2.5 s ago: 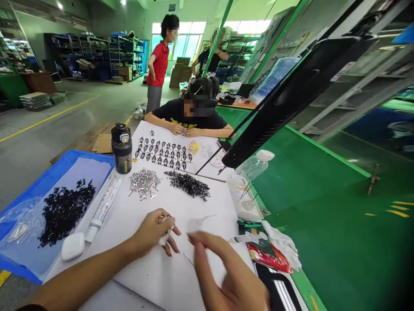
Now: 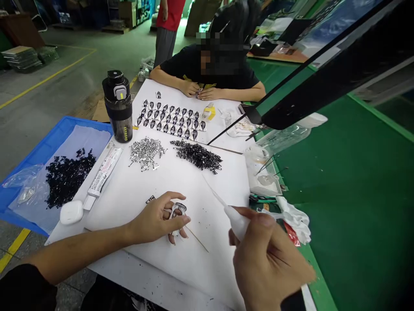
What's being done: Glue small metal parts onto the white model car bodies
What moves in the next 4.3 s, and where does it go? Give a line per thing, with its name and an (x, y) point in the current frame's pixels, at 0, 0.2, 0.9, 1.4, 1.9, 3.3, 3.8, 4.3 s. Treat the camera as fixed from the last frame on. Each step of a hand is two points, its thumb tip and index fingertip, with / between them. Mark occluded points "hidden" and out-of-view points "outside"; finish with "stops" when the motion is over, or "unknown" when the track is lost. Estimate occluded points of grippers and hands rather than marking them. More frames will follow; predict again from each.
white model car body: (177, 216) (174, 207) (173, 202) (173, 200) (171, 199) (171, 204) stops
white glue bottle with thin nozzle: (238, 223) (241, 228) (231, 219) (241, 227) (260, 233) (218, 240) (217, 240) (230, 238)
left hand: (191, 218)/(188, 199) (190, 215)/(189, 200) (186, 212)/(185, 216) (189, 220)/(181, 227) (184, 207)/(175, 226) (191, 220)/(173, 179) (191, 220)/(174, 181) (187, 215)/(175, 181)
right hand: (250, 213)/(231, 208) (229, 205)/(240, 221) (222, 196)/(234, 216) (239, 203)/(249, 225) (275, 213)/(278, 242) (209, 226)/(210, 246) (207, 223)/(208, 241) (237, 219)/(234, 242)

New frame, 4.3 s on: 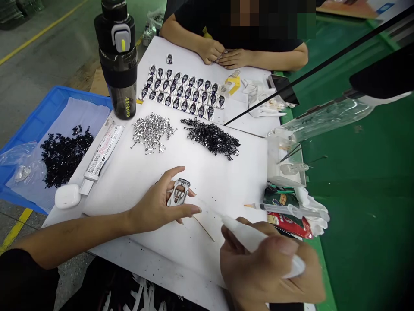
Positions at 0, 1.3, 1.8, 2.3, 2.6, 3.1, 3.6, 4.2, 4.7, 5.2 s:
white model car body: (179, 193) (177, 192) (177, 192) (177, 191) (177, 191) (176, 191) (175, 190) (177, 192) (188, 217) (193, 218)
white glue bottle with thin nozzle: (260, 244) hidden (231, 233) (233, 239) (234, 243) (231, 241) (223, 209) (218, 185) stops
thin metal needle tool: (314, 161) (314, 161) (314, 161) (314, 161) (314, 161) (314, 161) (314, 161) (339, 163) (364, 166) (231, 216)
left hand: (201, 209)/(185, 167) (200, 206)/(185, 170) (198, 202)/(186, 171) (200, 203)/(187, 173) (200, 206)/(187, 173) (200, 204)/(186, 173) (192, 198)/(186, 173) (191, 196)/(187, 176) (197, 196)/(206, 201) (207, 205)/(213, 205)

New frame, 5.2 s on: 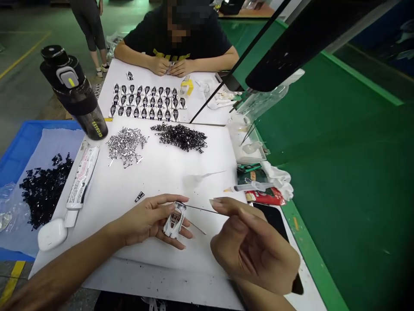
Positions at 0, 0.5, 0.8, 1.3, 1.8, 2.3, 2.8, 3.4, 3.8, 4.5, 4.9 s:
thin metal needle tool: (202, 209) (202, 207) (202, 207) (220, 210) (305, 123) hidden hidden hidden hidden (261, 145) (261, 145)
clear syringe with orange tip: (250, 187) (250, 187) (250, 187) (250, 187) (250, 187) (250, 187) (263, 195) (301, 223) (229, 212) (222, 209) (225, 211)
right hand: (219, 215)/(229, 205) (213, 210)/(234, 203) (215, 212)/(232, 203) (235, 212)/(260, 206) (321, 120)/(317, 119) (301, 122)/(299, 122) (236, 179)/(234, 175) unknown

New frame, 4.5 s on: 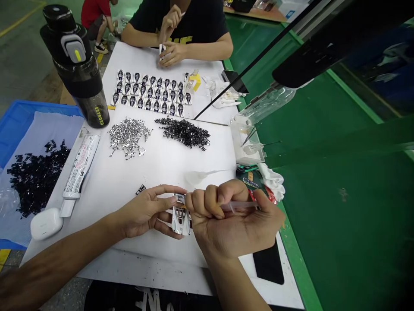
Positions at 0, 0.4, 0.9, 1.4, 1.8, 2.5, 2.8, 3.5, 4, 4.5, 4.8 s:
white model car body: (181, 215) (181, 214) (181, 214) (181, 213) (179, 210) (181, 210) (180, 209) (179, 209) (180, 209) (177, 218) (175, 209)
clear syringe with orange tip: (232, 206) (235, 209) (240, 217) (231, 243) (245, 184) (242, 215) (233, 208) (232, 208) (306, 214) (246, 181) (246, 181)
right hand: (268, 184)/(226, 207) (273, 188)/(227, 209) (282, 196)/(230, 216) (295, 248)/(219, 254) (297, 163)/(266, 175) (281, 195)/(237, 221) (259, 189)/(226, 214) (256, 187)/(225, 212) (369, 218)/(287, 201) (167, 145)/(160, 136) (169, 138)/(165, 134)

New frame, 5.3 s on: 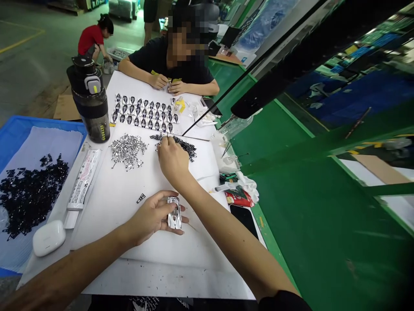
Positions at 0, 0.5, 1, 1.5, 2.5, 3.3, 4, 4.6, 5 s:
white model car body: (174, 213) (175, 211) (170, 199) (167, 195) (165, 191) (164, 191) (181, 198) (182, 212) (181, 207)
small black car part: hidden (182, 193) (180, 198) (172, 192) (166, 192) (165, 190) hidden hidden hidden
left hand: (178, 203)/(179, 198) (182, 197)/(182, 195) (166, 187)/(168, 180) (165, 187)/(165, 174) (168, 188)/(163, 177) (168, 188)/(162, 179) (174, 205)/(178, 189) (175, 215)/(183, 208) (175, 210)/(180, 205)
right hand: (166, 149)/(164, 145) (185, 201)/(188, 186) (182, 202)/(184, 199) (179, 201)/(174, 191) (171, 206)/(166, 194) (165, 211)/(165, 194) (182, 201)/(187, 195) (191, 211)/(185, 208) (185, 204)/(193, 191)

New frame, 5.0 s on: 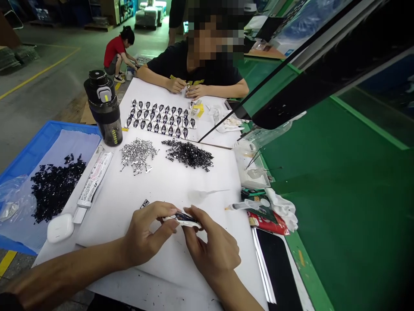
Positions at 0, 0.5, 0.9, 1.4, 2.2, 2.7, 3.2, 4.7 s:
white model car body: (182, 219) (180, 221) (174, 209) (180, 216) (185, 228) (185, 217) (183, 218) (380, 253)
left hand: (174, 222)/(181, 217) (176, 224)/(168, 218) (172, 208)/(168, 203) (175, 216)/(175, 207) (180, 231)/(176, 230) (178, 213)/(173, 218) (177, 217)/(174, 219) (170, 208)/(177, 209)
right hand: (189, 217)/(195, 204) (184, 218)/(186, 206) (179, 214)/(175, 199) (185, 219)/(184, 199) (193, 228)/(192, 233) (192, 219)/(186, 205) (185, 224)/(180, 209) (342, 252)/(382, 241)

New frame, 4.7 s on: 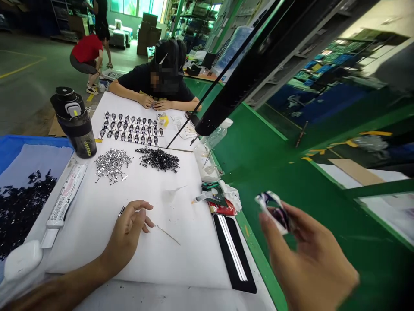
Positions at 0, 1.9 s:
white model car body: (273, 212) (301, 265)
right hand: (257, 216)/(273, 204) (266, 221)/(260, 233)

